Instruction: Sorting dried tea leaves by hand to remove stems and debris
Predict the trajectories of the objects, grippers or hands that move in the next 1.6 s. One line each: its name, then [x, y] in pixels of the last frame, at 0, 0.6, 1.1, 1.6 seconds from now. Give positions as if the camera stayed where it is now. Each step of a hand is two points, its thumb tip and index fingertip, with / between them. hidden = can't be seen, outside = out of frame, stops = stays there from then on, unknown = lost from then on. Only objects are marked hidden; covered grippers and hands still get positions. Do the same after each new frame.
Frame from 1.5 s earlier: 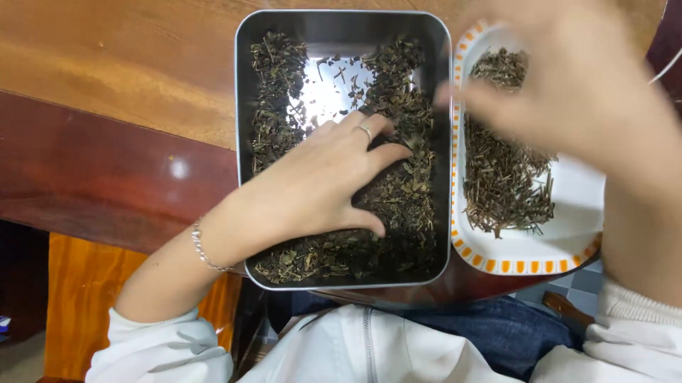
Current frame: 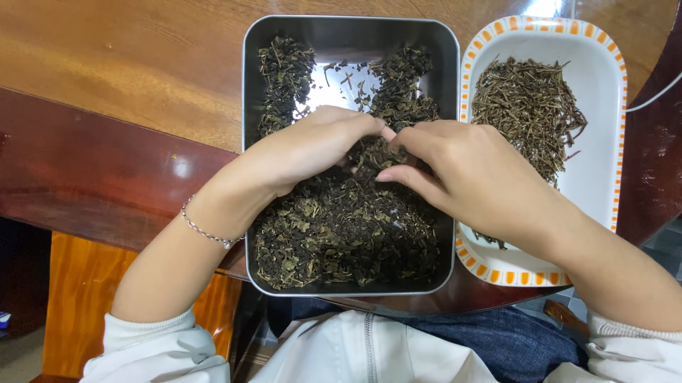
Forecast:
handful of dried tea leaves: [372, 156] [365, 158] [358, 159] [369, 155]
left hand: [385, 125]/[397, 148] [389, 120]/[391, 161] [390, 119]/[384, 165] [391, 119]/[404, 155]
right hand: [382, 178]/[401, 157] [377, 178]/[405, 163] [399, 160]/[395, 156] unknown

